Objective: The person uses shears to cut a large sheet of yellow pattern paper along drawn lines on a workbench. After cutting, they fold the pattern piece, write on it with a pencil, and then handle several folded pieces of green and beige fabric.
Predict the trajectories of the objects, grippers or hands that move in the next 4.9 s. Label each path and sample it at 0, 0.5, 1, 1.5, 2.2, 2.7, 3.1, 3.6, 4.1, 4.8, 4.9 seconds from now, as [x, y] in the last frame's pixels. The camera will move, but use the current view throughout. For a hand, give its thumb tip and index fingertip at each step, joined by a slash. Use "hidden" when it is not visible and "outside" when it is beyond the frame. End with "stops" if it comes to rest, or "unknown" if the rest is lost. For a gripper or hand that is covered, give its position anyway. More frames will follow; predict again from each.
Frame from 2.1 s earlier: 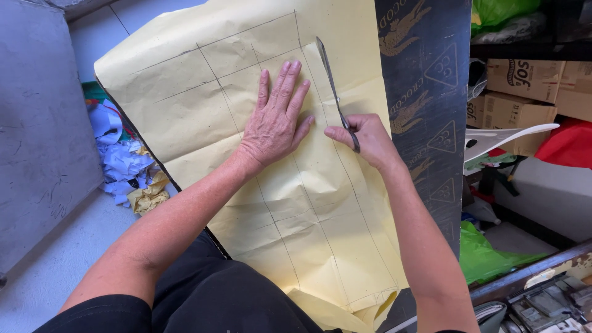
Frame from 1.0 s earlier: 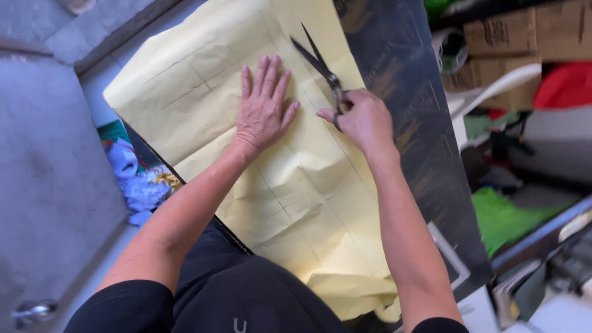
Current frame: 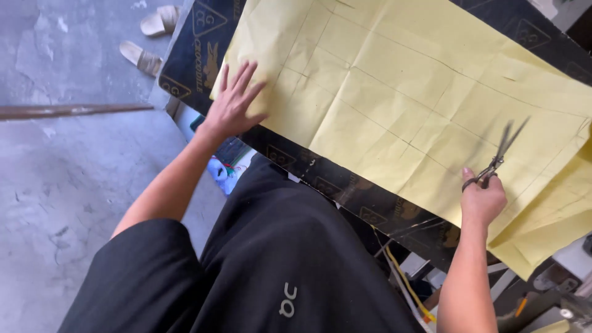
metal tailor's shears: [496, 162] [269, 170] [253, 151] [245, 162] [244, 127] [252, 112] [257, 101] [257, 79] [264, 64] [275, 35] [276, 36]
yellow paper trouser pattern piece: [416, 106] [339, 78] [327, 97] [330, 104] outside stops
left hand: [268, 116]/[266, 83] [243, 108]/[249, 96] [244, 113]/[248, 94] [249, 106]/[249, 97] [242, 93]/[247, 84] [245, 97]/[251, 81] [244, 96]/[251, 80] [261, 39]/[273, 14] stops
right hand: [469, 168]/[477, 188] [259, 183]/[265, 198] [245, 155]/[238, 170] [232, 168]/[232, 182] [224, 136]/[236, 154] [227, 118]/[232, 137] [233, 108]/[237, 128] [233, 87]/[238, 110] [239, 72]/[246, 94] [250, 44]/[260, 71] [252, 45]/[259, 72]

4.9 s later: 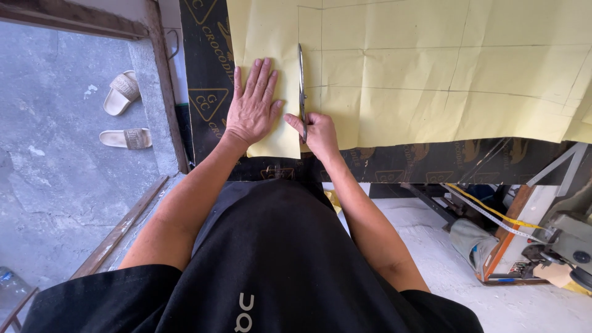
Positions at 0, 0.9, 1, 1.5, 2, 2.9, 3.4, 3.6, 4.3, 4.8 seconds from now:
metal tailor's shears: [302, 96] [300, 64] [300, 59] [299, 49] [380, 168] [383, 188] [372, 189] [378, 194] [401, 199] [435, 206]
yellow paper trouser pattern piece: [435, 63] [435, 63] [435, 63] [435, 63] [515, 87] [455, 111] [375, 140] [372, 141] [383, 148] [415, 117]
large yellow paper offcut: hidden [264, 39] [264, 39] [264, 39] [284, 38] [324, 51] [264, 95] [264, 98] [290, 111] [263, 66]
left hand: [283, 101]/[276, 70] [283, 100]/[276, 69] [282, 99]/[276, 70] [283, 100]/[276, 69] [335, 136]/[341, 112] [281, 37]/[274, 37] [246, 64]/[242, 66] [246, 69]/[242, 71] [262, 104]/[257, 103] [162, 108]/[164, 106]
right hand: [285, 117]/[304, 136] [284, 84]/[294, 103] [284, 80]/[293, 99] [282, 68]/[291, 89] [357, 170]/[359, 179] [362, 183]/[355, 191] [352, 192]/[354, 210] [360, 199]/[362, 198] [381, 191]/[377, 193] [411, 197]/[405, 198]

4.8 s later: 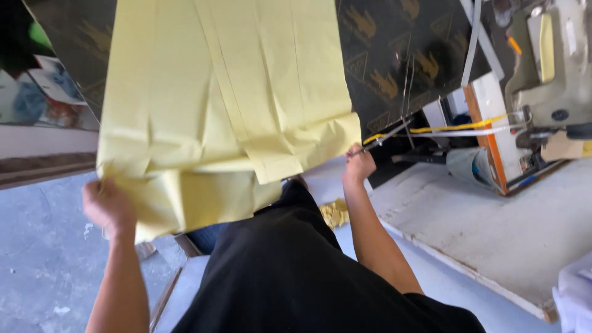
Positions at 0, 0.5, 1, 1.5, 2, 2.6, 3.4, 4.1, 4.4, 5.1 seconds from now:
metal tailor's shears: [377, 142] [409, 144] [400, 131] [417, 132] [405, 138] [400, 138] [400, 138] [395, 135] [391, 127] [383, 119]
yellow paper trouser pattern piece: [278, 74] [264, 66] [320, 50] [331, 68] [361, 92] [362, 97] [362, 97] [360, 101] [358, 101] [349, 97]
large yellow paper offcut: [162, 111] [162, 148] [329, 128] stops
left hand: [105, 186]/[107, 185] [178, 186]/[158, 176] [325, 89]/[311, 65] [347, 98]/[330, 77] [376, 99]/[344, 81] [375, 102]/[344, 83] [375, 101]/[343, 83] [374, 111]/[349, 94] [375, 116]/[352, 99] [371, 124]/[353, 106]
right hand: [354, 147]/[350, 151] [389, 155]/[385, 160] [392, 151]/[404, 158] [411, 148]/[426, 158] [409, 155]/[421, 159] [402, 156]/[419, 157] [400, 156]/[421, 157] [393, 153]/[410, 158] [387, 146]/[403, 152] [379, 138]/[398, 144]

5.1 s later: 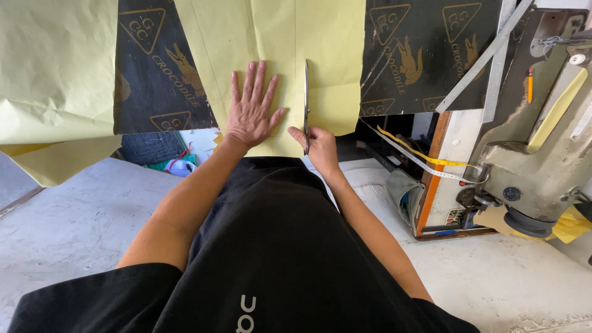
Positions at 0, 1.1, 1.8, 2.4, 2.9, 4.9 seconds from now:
metal tailor's shears: [306, 109] [306, 64] [309, 20] [310, 48] [306, 113] [298, 58]
yellow paper trouser pattern piece: [254, 60] [240, 4] [240, 4] [245, 18] outside outside
left hand: [288, 109]/[277, 74] [284, 111]/[278, 79] [287, 113]/[278, 79] [265, 135]/[280, 110] [265, 140]/[269, 112] outside
right hand: [290, 130]/[310, 148] [284, 83]/[294, 104] [286, 38]/[297, 64] [288, 70]/[300, 91] [287, 133]/[301, 151] [278, 79]/[299, 99]

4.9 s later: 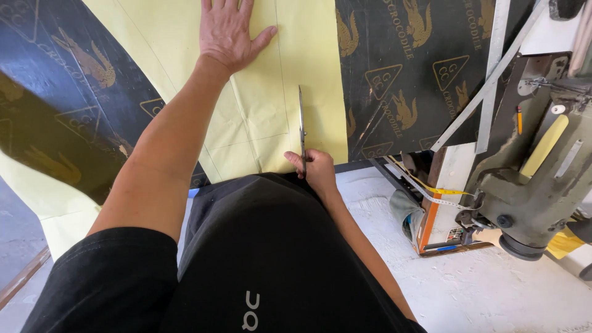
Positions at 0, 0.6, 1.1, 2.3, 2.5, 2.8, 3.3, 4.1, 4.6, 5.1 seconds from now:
metal tailor's shears: [302, 134] [301, 115] [299, 95] [296, 83] [295, 82] [293, 55] [292, 31] [290, 0] outside outside
left hand: [277, 23]/outside [279, 29]/outside [279, 30]/outside [277, 69]/[262, 21] [271, 20]/outside [275, 11]/outside [274, 8]/outside outside outside outside
right hand: [286, 154]/[306, 170] [283, 135]/[300, 155] [280, 116]/[300, 138] [278, 104]/[300, 124] [277, 103]/[302, 124] [273, 80]/[297, 105] [270, 58]/[293, 86] [270, 27]/[295, 55] [264, 0]/[291, 31] outside/[287, 6]

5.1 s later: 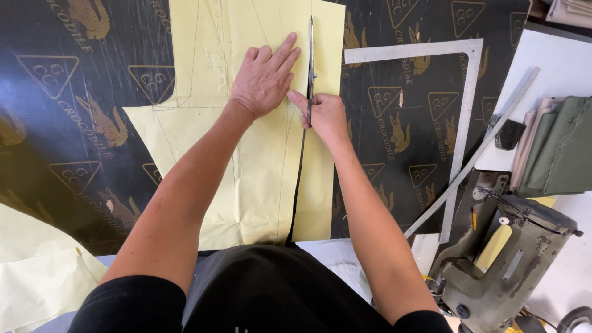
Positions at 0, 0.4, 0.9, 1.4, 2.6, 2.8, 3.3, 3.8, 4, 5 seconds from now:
metal tailor's shears: [312, 74] [312, 62] [320, 61] [390, 155] stops
yellow paper trouser pattern piece: [234, 125] [234, 125] [234, 125] [234, 125] [234, 125] [234, 125] [234, 125] [252, 139] [244, 142] [304, 175]
large yellow paper offcut: [42, 268] [42, 268] [42, 268] [42, 268] [42, 268] [42, 268] [42, 268] [42, 268] [42, 268] [203, 175]
narrow yellow paper strip: [322, 153] [322, 153] [322, 153] [334, 179] outside [300, 297] [231, 269] [233, 288] [233, 288] hidden
left hand: [292, 73]/[298, 49] [292, 75]/[297, 49] [297, 90]/[297, 62] [327, 186]/[324, 185] [354, 293]/[322, 244] [314, 254]/[304, 240] [233, 238]/[232, 240] [203, 276]/[209, 277] [203, 263]/[218, 247] [269, 218]/[270, 215]
right hand: [289, 93]/[307, 120] [289, 81]/[309, 105] [301, 83]/[313, 112] [370, 184]/[379, 182] [331, 228]/[317, 207] [286, 245]/[268, 227] [237, 260]/[221, 244] [253, 182]/[243, 145] [241, 179]/[237, 142] [259, 236]/[258, 207]

